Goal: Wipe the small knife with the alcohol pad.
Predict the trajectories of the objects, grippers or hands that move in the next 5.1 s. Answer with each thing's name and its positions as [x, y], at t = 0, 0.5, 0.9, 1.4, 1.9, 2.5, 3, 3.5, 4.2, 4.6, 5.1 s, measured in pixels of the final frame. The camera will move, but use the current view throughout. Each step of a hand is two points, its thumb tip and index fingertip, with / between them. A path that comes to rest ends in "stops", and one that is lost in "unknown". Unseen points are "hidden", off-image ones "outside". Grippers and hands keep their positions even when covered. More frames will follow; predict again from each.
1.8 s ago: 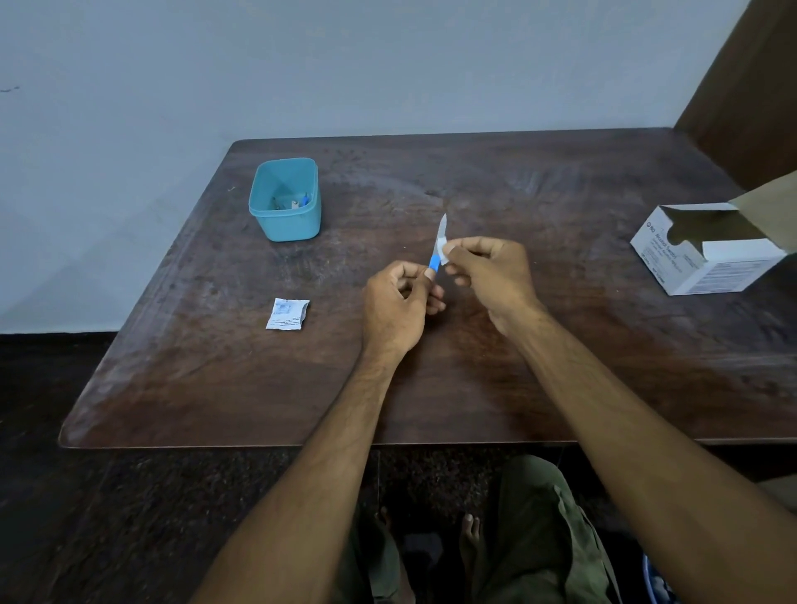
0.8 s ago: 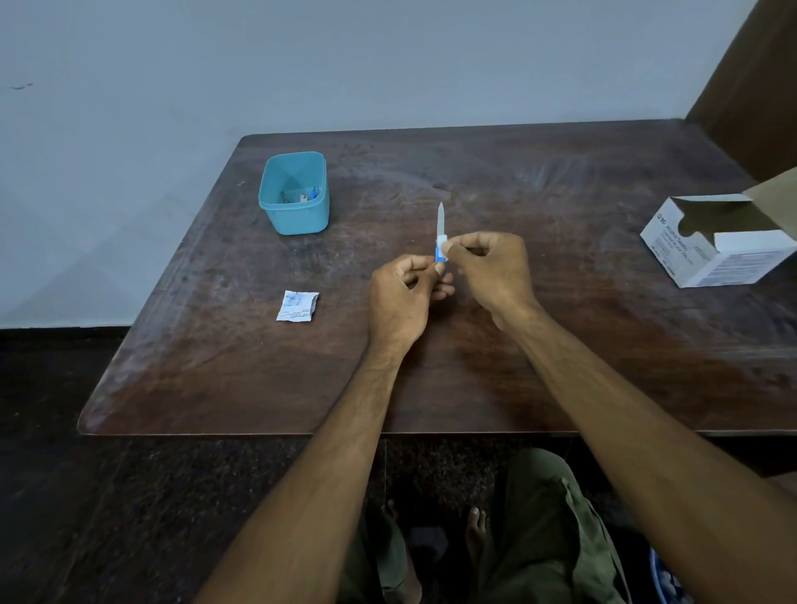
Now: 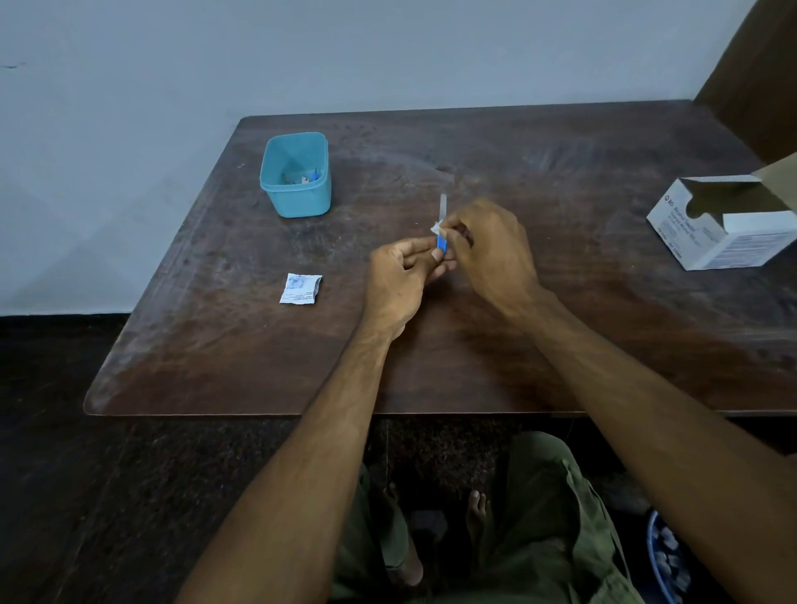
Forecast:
white alcohol pad: [437, 229] [431, 239] [434, 243] [434, 230] [448, 200] [478, 181] [449, 211] [488, 192] [446, 215] [434, 228] [441, 211]
left hand: [439, 253]/[447, 244] [437, 253]/[444, 245] [443, 251]/[444, 250] [441, 257]/[442, 260] [439, 256]/[443, 256] [440, 251]/[445, 248] [436, 251]/[443, 247] [433, 250]/[438, 235] [441, 250]/[447, 239] stops
right hand: [451, 227]/[446, 233] [445, 242]/[438, 243] [443, 244]/[442, 243] [450, 233]/[447, 226] [468, 204]/[463, 201] [480, 175]/[480, 185] [461, 210]/[458, 211] [494, 186]/[490, 190] [447, 206]/[448, 216] [446, 226]/[442, 227] [460, 215]/[453, 210]

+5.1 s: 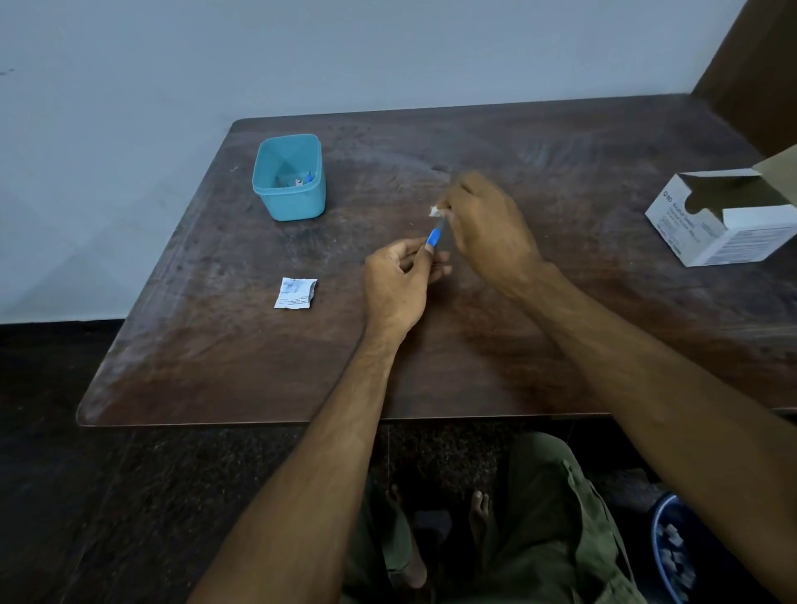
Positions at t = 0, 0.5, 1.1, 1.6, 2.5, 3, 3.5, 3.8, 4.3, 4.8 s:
small knife with blue handle: [438, 227] [438, 224] [430, 220] [431, 220] [431, 221] [426, 221] [422, 221] [429, 223] stops
white alcohol pad: [436, 212] [461, 191] [428, 228] [431, 218] [432, 214] [422, 223] [417, 233] [426, 224] [414, 237] [425, 231]
left hand: [427, 248]/[438, 243] [425, 245]/[433, 239] [423, 241]/[432, 241] [422, 243]/[433, 242] [423, 243]/[433, 236] [420, 249]/[431, 235] [416, 249]/[426, 237] [421, 250]/[431, 238] [422, 246]/[421, 233] [422, 246]/[424, 239]
right hand: [455, 215]/[448, 210] [469, 187]/[468, 194] [439, 225]/[436, 229] [440, 216]/[439, 219] [441, 211]/[441, 216] [432, 218]/[429, 221] [428, 231]/[424, 232] [436, 218]/[432, 223] [424, 235]/[422, 229] [431, 228]/[427, 231]

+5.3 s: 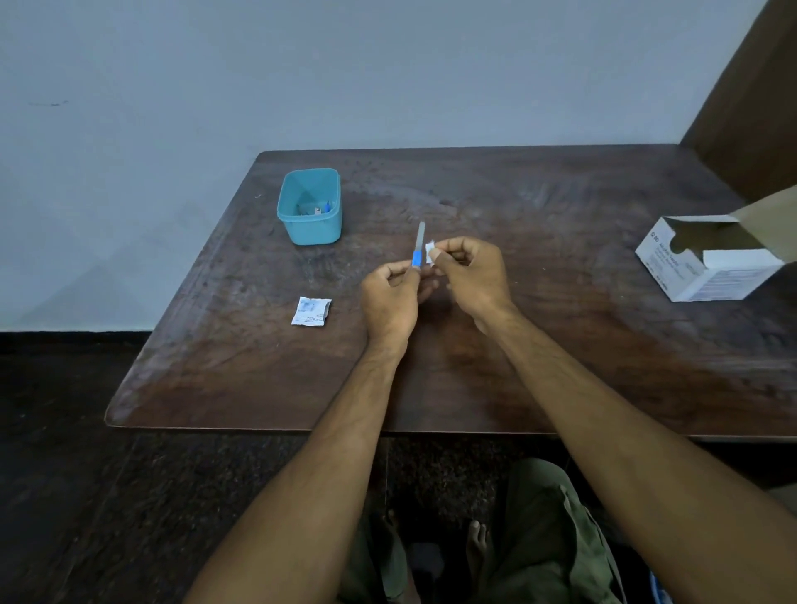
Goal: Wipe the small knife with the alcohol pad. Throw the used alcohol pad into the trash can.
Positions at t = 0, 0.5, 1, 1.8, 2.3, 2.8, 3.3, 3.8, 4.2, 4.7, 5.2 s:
small knife with blue handle: [418, 249] [307, 189] [324, 207] stops
white alcohol pad: [431, 252] [400, 225] [414, 238] [396, 254] [339, 293] [313, 294] [327, 304] [332, 306] [338, 307] [346, 310] [357, 315]
printed white alcohol pad wrapper: [311, 311] [311, 311] [311, 311] [311, 311] [315, 313] [309, 305] [322, 316] [328, 311] [330, 310] [341, 312] [355, 317]
left hand: [414, 270]/[420, 265] [297, 189]/[310, 208] [313, 195]/[289, 189] [311, 198]/[298, 212] [319, 304]/[308, 297] [302, 290]/[303, 293] [320, 289]/[329, 303] [323, 293]/[336, 301] [328, 305]/[333, 298] [337, 309]/[338, 299] [343, 300]/[355, 304]
right hand: [435, 250]/[431, 251] [401, 220]/[400, 224] [415, 232]/[413, 236] [398, 249]/[395, 253] [341, 290]/[344, 288] [318, 298]/[316, 293] [334, 303]/[330, 300] [334, 301]/[331, 304] [344, 300]/[339, 302] [350, 313]/[351, 302] [363, 313]/[360, 306]

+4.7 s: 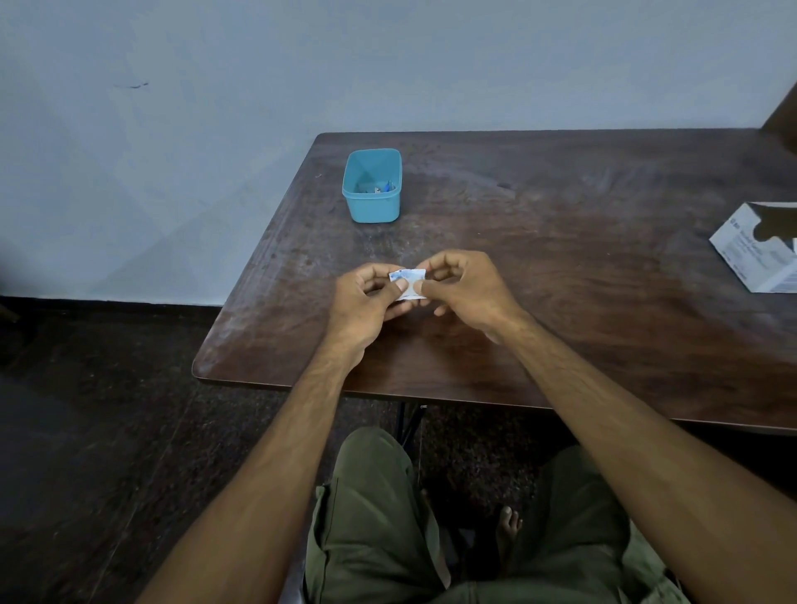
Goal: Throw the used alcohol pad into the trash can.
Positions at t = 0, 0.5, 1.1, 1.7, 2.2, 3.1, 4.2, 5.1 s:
white alcohol pad: [412, 283] [424, 288] [448, 290] [463, 290] [495, 294] [708, 317] outside outside
printed white alcohol pad wrapper: [408, 284] [423, 289] [448, 290] [465, 291] [499, 295] [718, 320] outside outside
left hand: [403, 282]/[406, 272] [411, 272]/[422, 277] [442, 290]/[437, 278] [468, 288]/[465, 285] [484, 289]/[500, 283] [676, 324]/[671, 301] outside outside
right hand: [417, 286]/[417, 276] [430, 286]/[428, 279] [452, 287]/[451, 280] [472, 296]/[463, 286] [491, 302]/[489, 288] [717, 323]/[706, 302] outside outside

